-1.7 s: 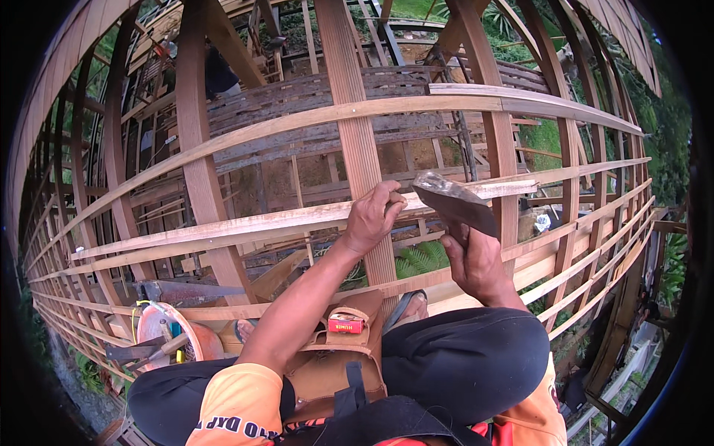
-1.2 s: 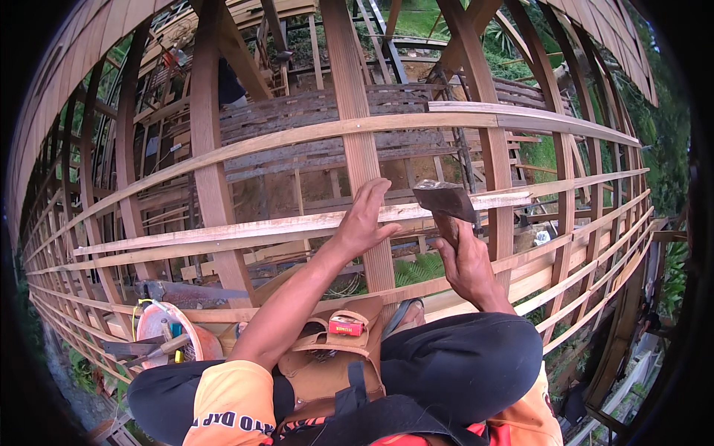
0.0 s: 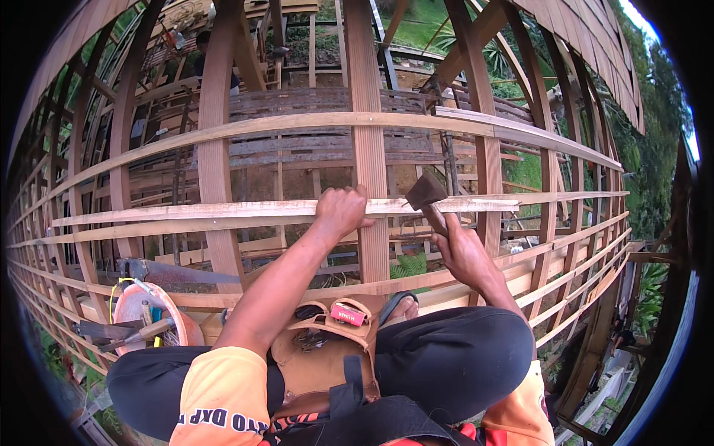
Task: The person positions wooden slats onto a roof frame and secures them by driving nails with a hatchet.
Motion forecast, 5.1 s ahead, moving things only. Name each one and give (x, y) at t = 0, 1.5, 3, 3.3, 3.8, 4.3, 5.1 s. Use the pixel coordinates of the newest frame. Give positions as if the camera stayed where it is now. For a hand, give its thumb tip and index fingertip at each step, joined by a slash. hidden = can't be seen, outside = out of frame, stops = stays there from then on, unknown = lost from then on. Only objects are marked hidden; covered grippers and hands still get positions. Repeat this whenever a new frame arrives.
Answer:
hatchet with wooden handle: (432, 206) (452, 184) (466, 234) (457, 229) (473, 235) (473, 242) (450, 254)
long pale wooden slat: (292, 209) (294, 210) (306, 197) (337, 191) (392, 184) (358, 191) (342, 198)
left hand: (371, 222)/(352, 198) (368, 226)/(351, 202) (368, 185)/(342, 205) (393, 199)/(361, 198) (462, 187)/(461, 172) (330, 224)/(328, 208) (317, 215)/(301, 192)
right hand: (438, 233)/(448, 218) (445, 214)/(460, 200) (447, 254)/(455, 248) (442, 249)/(451, 240) (454, 240)/(458, 234) (458, 245)/(461, 245) (435, 262)/(438, 263)

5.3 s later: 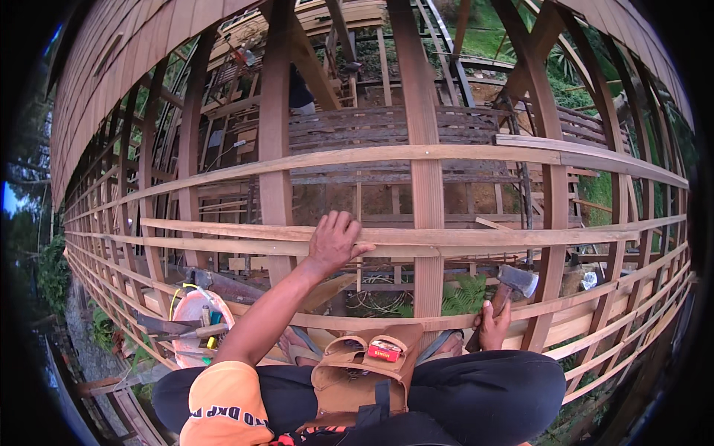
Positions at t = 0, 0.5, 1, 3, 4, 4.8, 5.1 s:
hatchet with wooden handle: (504, 293) (518, 292) (516, 290) (508, 295) (264, 264) (226, 324) (226, 324)
long pale wooden slat: (385, 236) (360, 215) (352, 203) (341, 211) (351, 203) stops
left hand: (373, 250)/(356, 230) (389, 218)/(371, 185) (383, 191)/(364, 183) (372, 191)/(366, 174) (204, 400)/(197, 368) (202, 417)/(191, 379) (225, 411)/(197, 357)
right hand: (487, 302)/(492, 299) (503, 296)/(511, 289) (503, 293)/(506, 291) (494, 303)/(497, 300) (290, 270)/(272, 255) (384, 287)/(371, 256) (462, 293)/(458, 223)

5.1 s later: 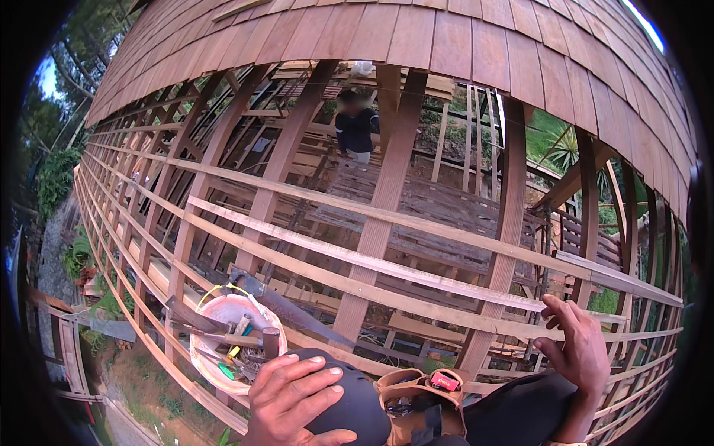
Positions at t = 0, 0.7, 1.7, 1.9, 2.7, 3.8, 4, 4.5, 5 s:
hatchet with wooden handle: (271, 343) (271, 343) (271, 343) (271, 343) (271, 343) (304, 296) (501, 314) (542, 380) (547, 384)
long pale wooden slat: (374, 264) (374, 264) (374, 264) (374, 264) (374, 264) (374, 264) (374, 264) (518, 301) (500, 303)
left hand: (364, 442)/(337, 390) outside/(465, 415) (461, 377)/(489, 354) (517, 343)/(548, 320) (241, 340)/(238, 334) (260, 275)/(249, 237) (479, 328)/(497, 319) (510, 318)/(521, 293) (498, 311)/(484, 296)
right hand: (536, 350)/(545, 306) (529, 395)/(535, 356) (520, 390)/(526, 348) (531, 391)/(538, 355) (544, 347)/(535, 318) (544, 316)/(527, 300) (530, 292)/(490, 299) (562, 377)/(559, 373) (544, 390)/(551, 380)

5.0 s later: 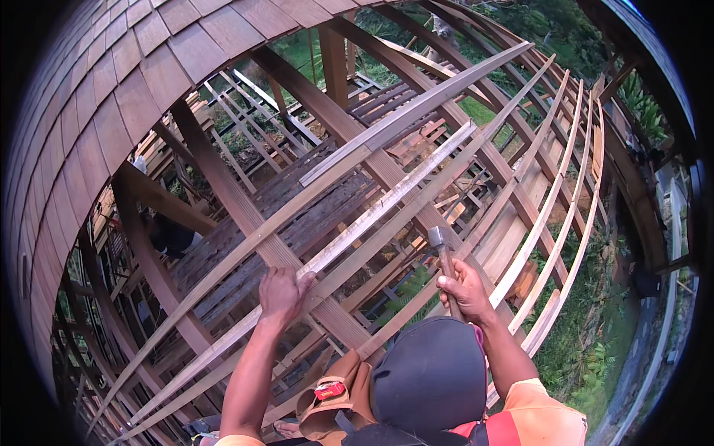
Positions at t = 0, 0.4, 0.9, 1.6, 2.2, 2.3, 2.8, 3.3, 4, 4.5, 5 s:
hatchet with wooden handle: (445, 262) (448, 219) (362, 254) (385, 252) (407, 244) (398, 238) (397, 248) (409, 249) (440, 211) (385, 268) (422, 216)
long pale wooden slat: (310, 269) (319, 287) (310, 293) (311, 296) (308, 295) (310, 294) (309, 296) (309, 298) (319, 290) stops
left hand: (313, 279)/(294, 279) (343, 298)/(306, 281) (348, 289)/(319, 274) (341, 284)/(322, 273) (341, 286)/(320, 275) (343, 287)/(323, 275) (345, 281)/(325, 273) (344, 285)/(325, 276) (353, 278)/(334, 271) (349, 280)/(331, 273) (355, 276)/(335, 272)
right hand: (438, 280)/(441, 259) (443, 214)/(443, 218) (378, 273)/(368, 240) (403, 274)/(382, 252) (407, 259)/(412, 253) (402, 261)/(402, 240) (408, 265)/(406, 235) (410, 273)/(409, 262) (445, 226)/(439, 209) (404, 290)/(396, 257) (432, 232)/(426, 211)

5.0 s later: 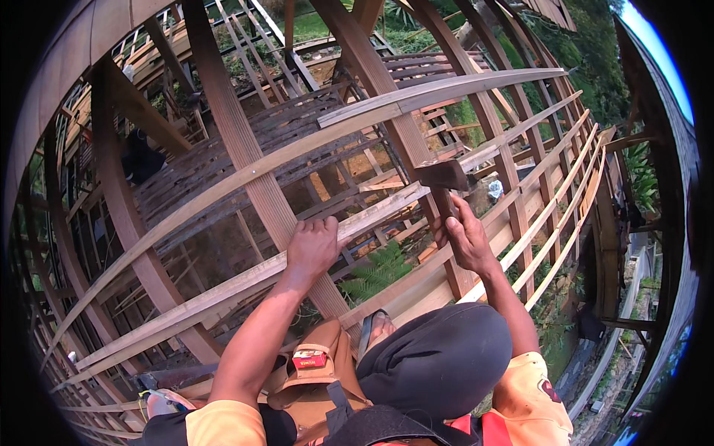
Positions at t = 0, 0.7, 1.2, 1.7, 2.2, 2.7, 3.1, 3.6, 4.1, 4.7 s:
hatchet with wooden handle: (444, 198) (390, 244) (454, 198) (435, 217) (432, 208) (483, 186) (469, 199) (357, 272) (513, 174) (435, 204)
right hand: (448, 218)/(445, 193) (405, 270)/(400, 238) (459, 221)/(458, 198) (426, 246)/(434, 223) (438, 234)/(441, 199) (488, 185)/(477, 190) (463, 198)/(461, 209) (389, 278)/(372, 257) (508, 170)/(501, 172) (446, 224)/(449, 196)

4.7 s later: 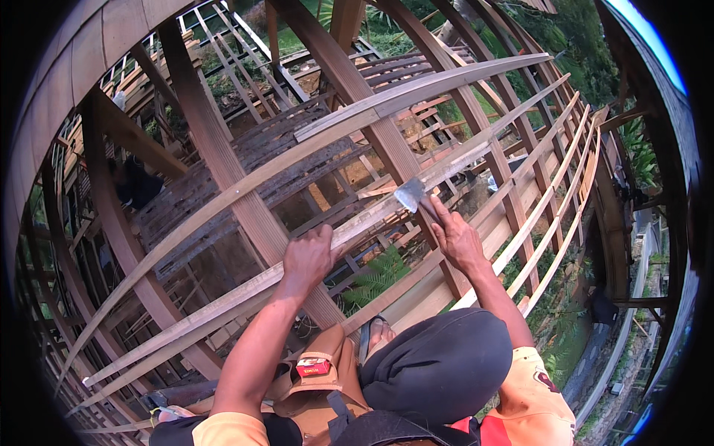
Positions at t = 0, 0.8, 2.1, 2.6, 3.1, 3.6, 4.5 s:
hatchet with wooden handle: (422, 206) (453, 191) (427, 184) (339, 242) (426, 213) (338, 270) (446, 196)
long pale wooden slat: (308, 258) (307, 256) (158, 338) (207, 312) (223, 305) (230, 305) (231, 303)
left hand: (343, 247)/(322, 239) (342, 248)/(321, 239) (250, 305)/(229, 289) (227, 320)/(201, 293) (334, 255)/(308, 241) (321, 255)/(307, 244) (334, 255)/(310, 245)
right hand: (435, 226)/(436, 196) (454, 193)/(446, 200) (416, 214)/(423, 199) (338, 272)/(348, 258) (418, 234)/(421, 232) (387, 273)/(352, 259) (433, 215)/(435, 208)

